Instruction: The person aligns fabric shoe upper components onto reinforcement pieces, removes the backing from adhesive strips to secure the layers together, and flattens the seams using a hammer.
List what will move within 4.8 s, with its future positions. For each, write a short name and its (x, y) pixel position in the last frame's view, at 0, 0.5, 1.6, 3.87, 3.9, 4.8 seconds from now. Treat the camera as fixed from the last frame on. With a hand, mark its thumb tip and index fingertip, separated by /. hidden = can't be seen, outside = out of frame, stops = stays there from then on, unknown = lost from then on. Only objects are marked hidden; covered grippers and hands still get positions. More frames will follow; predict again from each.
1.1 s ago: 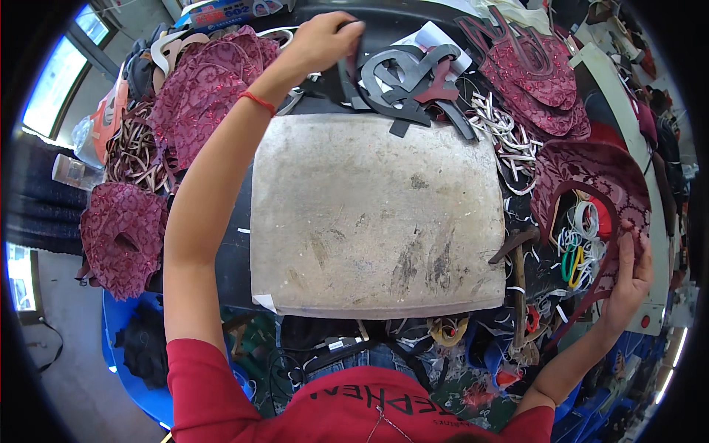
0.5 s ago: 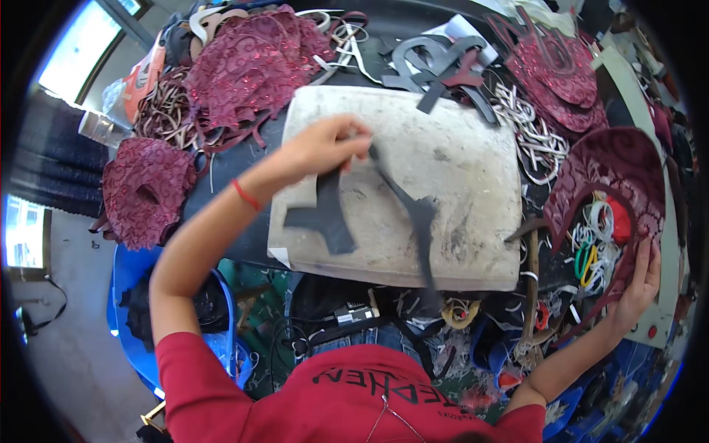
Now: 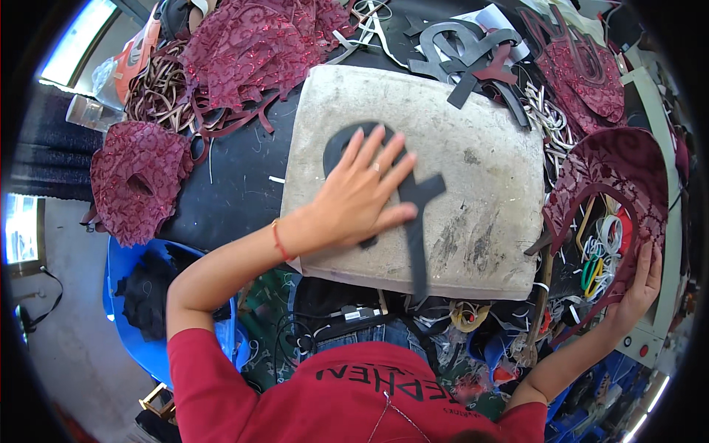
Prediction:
black U-shaped reinforcement piece: (401, 172) (403, 161) (403, 161) (410, 199) (412, 198) (390, 149)
burgundy sequined lace shoe upper: (620, 166) (599, 136) (365, 112) (373, 134) (374, 132) (348, 122)
left hand: (410, 207)/(413, 154) (385, 197)/(380, 131) (330, 141)/(330, 126) (419, 179)/(405, 138) (421, 177)/(404, 138) (326, 227)/(334, 205)
right hand: (645, 255)/(648, 238) (637, 202)/(635, 183) (403, 131)/(417, 127) (453, 304)/(451, 276) (451, 289)/(451, 260) (371, 220)/(358, 204)

